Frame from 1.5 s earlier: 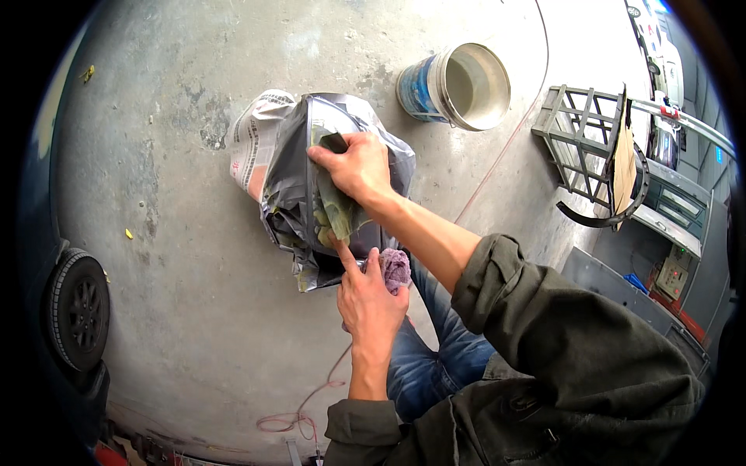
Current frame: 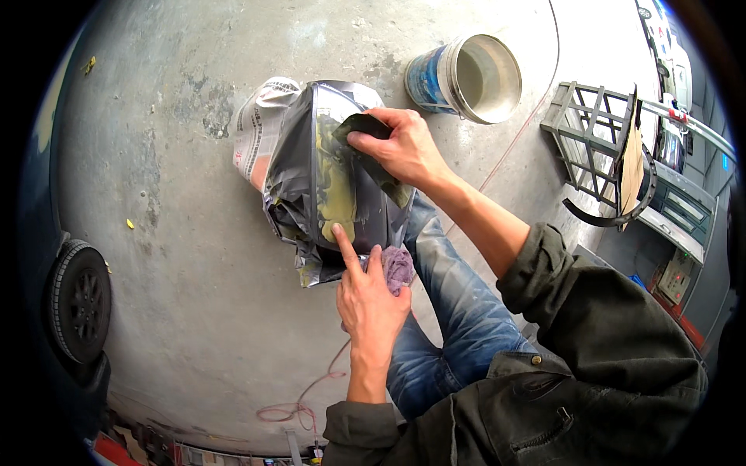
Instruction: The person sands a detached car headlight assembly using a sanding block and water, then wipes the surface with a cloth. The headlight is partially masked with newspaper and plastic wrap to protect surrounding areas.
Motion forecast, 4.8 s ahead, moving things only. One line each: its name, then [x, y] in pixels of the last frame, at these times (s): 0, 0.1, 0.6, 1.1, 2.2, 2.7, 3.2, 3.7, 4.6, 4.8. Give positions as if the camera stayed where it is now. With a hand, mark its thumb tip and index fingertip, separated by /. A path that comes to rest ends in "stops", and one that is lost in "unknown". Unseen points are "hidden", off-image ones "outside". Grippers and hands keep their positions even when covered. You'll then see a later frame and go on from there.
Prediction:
dark green sandpaper sheet: [373, 157] [365, 131] [369, 150] [369, 152] [372, 125] [418, 189] [459, 188] [456, 182] [396, 159] [343, 120]
purple cloth: [395, 269] [396, 269] [398, 267] [397, 265] [398, 265] [400, 288] [346, 94] [367, 192] [384, 264] [384, 264]
left hand: [397, 288]/[376, 251] [398, 288]/[377, 251] [398, 285]/[378, 248] [400, 281]/[376, 246] [401, 284]/[378, 247] [403, 303]/[385, 257] [329, 112]/[344, 72] [360, 223]/[369, 170] [387, 286]/[374, 244] [386, 284]/[374, 243]
right hand: [354, 141]/[358, 130] [358, 141]/[356, 121] [343, 153]/[324, 132] [343, 156]/[328, 135] [340, 142]/[323, 118] [424, 198]/[402, 165] [454, 201]/[441, 168] [450, 190]/[438, 166] [380, 151]/[384, 159] [325, 137]/[340, 125]

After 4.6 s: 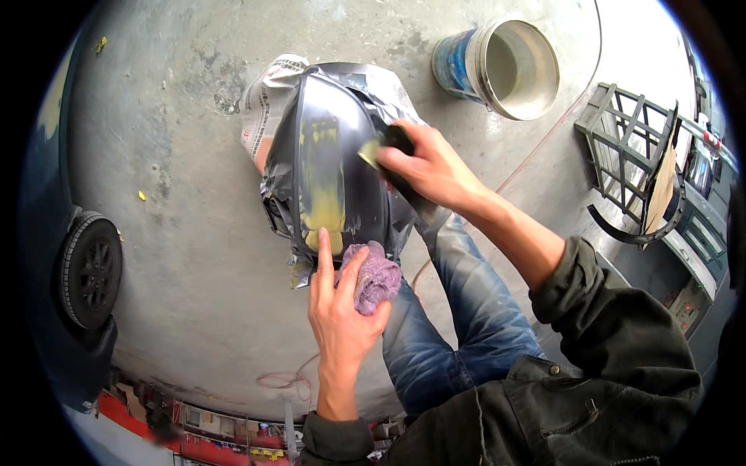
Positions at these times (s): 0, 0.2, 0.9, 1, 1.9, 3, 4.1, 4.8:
dark green sandpaper sheet: [396, 163] [338, 114] [328, 157] [323, 187] [330, 178] [335, 203] [334, 173] [430, 214]
right hand: [377, 154]/[383, 162] [316, 134]/[336, 119] [309, 174]/[331, 158] [304, 196]/[322, 179] [307, 196]/[330, 183] [313, 222]/[341, 205] [311, 194]/[336, 175] [437, 198]/[427, 187]

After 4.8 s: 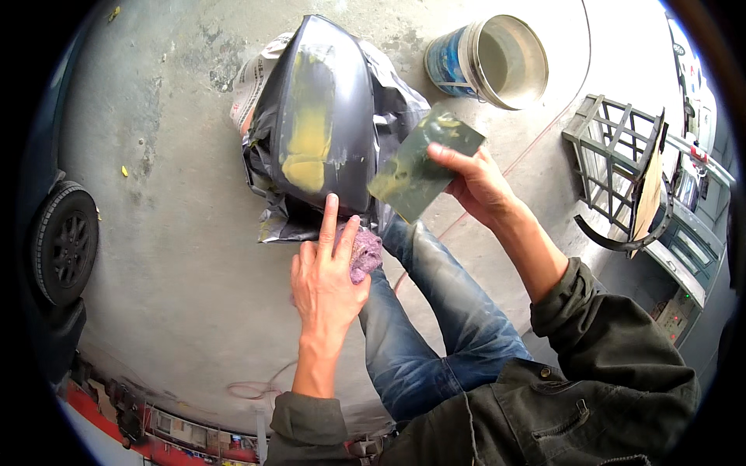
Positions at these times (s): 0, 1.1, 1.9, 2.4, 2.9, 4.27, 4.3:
dark green sandpaper sheet: [424, 163] [313, 165] [322, 191] [323, 217] [326, 215] [300, 110] [305, 166]
purple cloth: [362, 252] [304, 275] [314, 263] [317, 274] [319, 273] [315, 262] [316, 262]
left hand: [352, 276]/[353, 225] [308, 289]/[277, 250] [280, 235]/[265, 222] [293, 230]/[271, 222] stops
right hand: [433, 142]/[421, 138] [323, 185]/[297, 127] [331, 202]/[309, 155] [331, 229]/[310, 186] [331, 223]/[314, 175] [312, 167]/[316, 103] [316, 183]/[317, 121]

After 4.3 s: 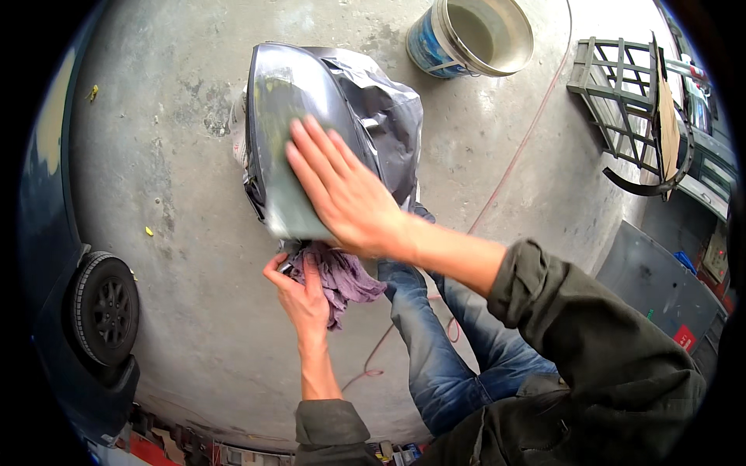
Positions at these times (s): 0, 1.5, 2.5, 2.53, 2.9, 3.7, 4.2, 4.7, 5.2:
dark green sandpaper sheet: [297, 192] [323, 213] [323, 225] [337, 236] [339, 244] [321, 210] [320, 196] [417, 215] [395, 268]
purple cloth: [339, 281] [346, 283] [346, 287] [344, 291] [341, 297] [342, 281] [342, 274] [348, 301] [421, 346]
left hand: [305, 257]/[284, 253] [310, 252]/[284, 252] [309, 254]/[287, 252] [309, 254]/[286, 252] [310, 254]/[286, 253] [309, 255]/[283, 254] [309, 250]/[283, 249] [323, 284]/[271, 271] [383, 320]/[390, 308]
right hand: [313, 206]/[296, 146] [335, 227]/[314, 178] [335, 238]/[314, 187] [340, 241]/[318, 192] [345, 255]/[319, 210] [333, 227]/[307, 171] [330, 222]/[309, 160] [422, 227]/[411, 218] [396, 265]/[392, 257]

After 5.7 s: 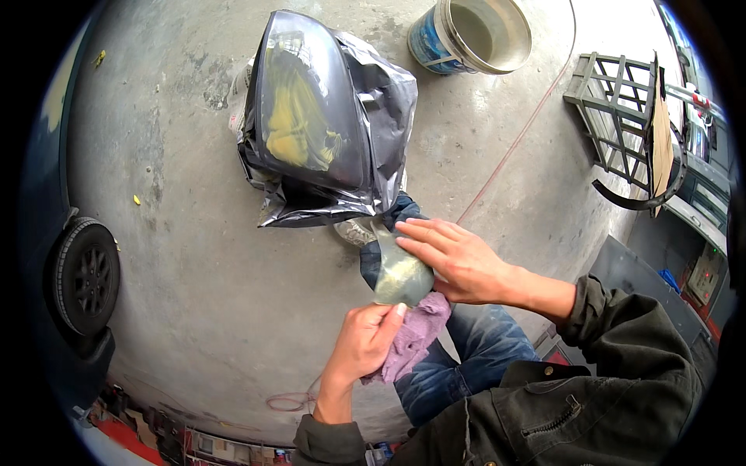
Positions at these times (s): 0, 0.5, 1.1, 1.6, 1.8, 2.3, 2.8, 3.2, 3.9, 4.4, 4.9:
dark green sandpaper sheet: [402, 268] [409, 256] [339, 183] [299, 179] [327, 197] [291, 187] [280, 192] [266, 154] [265, 143] [285, 196] [258, 178]
purple cloth: [413, 336] [396, 321] [326, 251] [323, 250] [319, 253] [325, 250] [320, 256] [321, 244] [318, 244] [320, 262] [319, 264]
left hand: [401, 309]/[398, 312] [388, 297]/[384, 279] [288, 202]/[261, 206] [276, 205]/[268, 196] [277, 203]/[267, 196] [282, 203]/[270, 193] [281, 208]/[271, 195] [278, 205]/[274, 196] [274, 205]/[267, 195] [278, 206]/[269, 195] [275, 200]/[266, 192]
right hand: [437, 276]/[404, 241] [427, 268]/[383, 231] [353, 184]/[310, 166] [313, 186]/[267, 161] [337, 204]/[295, 180] [308, 192]/[273, 151] [298, 196]/[272, 152] [277, 181]/[270, 109] [280, 175]/[266, 112] [294, 222]/[274, 164] [269, 206]/[259, 137]

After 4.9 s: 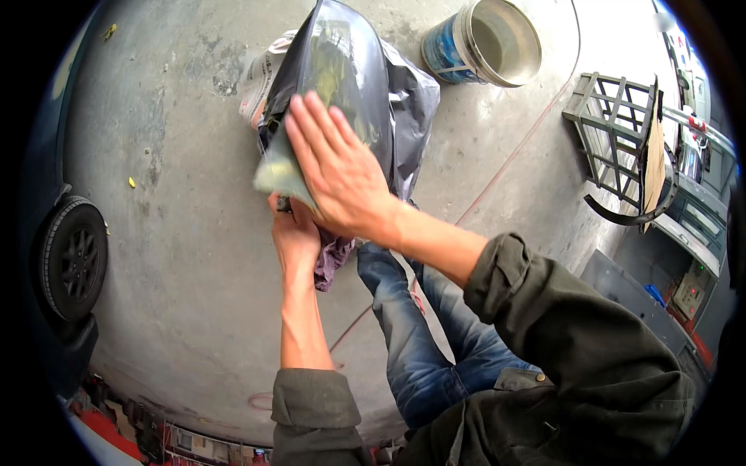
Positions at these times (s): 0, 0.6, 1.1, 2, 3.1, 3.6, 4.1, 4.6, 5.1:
dark green sandpaper sheet: [288, 161] [323, 195] [294, 160] [332, 184] [421, 143] [330, 103] [323, 104] [325, 107] [330, 97]
purple cloth: [332, 256] [334, 259] [330, 250] [333, 252] [336, 234] [340, 228] stops
right hand: [295, 191]/[294, 119] [328, 212]/[311, 156] [304, 187]/[300, 122] [337, 206]/[324, 141] [422, 139]/[386, 123] [312, 112]/[332, 94] [322, 109]/[331, 96] [316, 111]/[332, 100] [312, 111]/[335, 102]

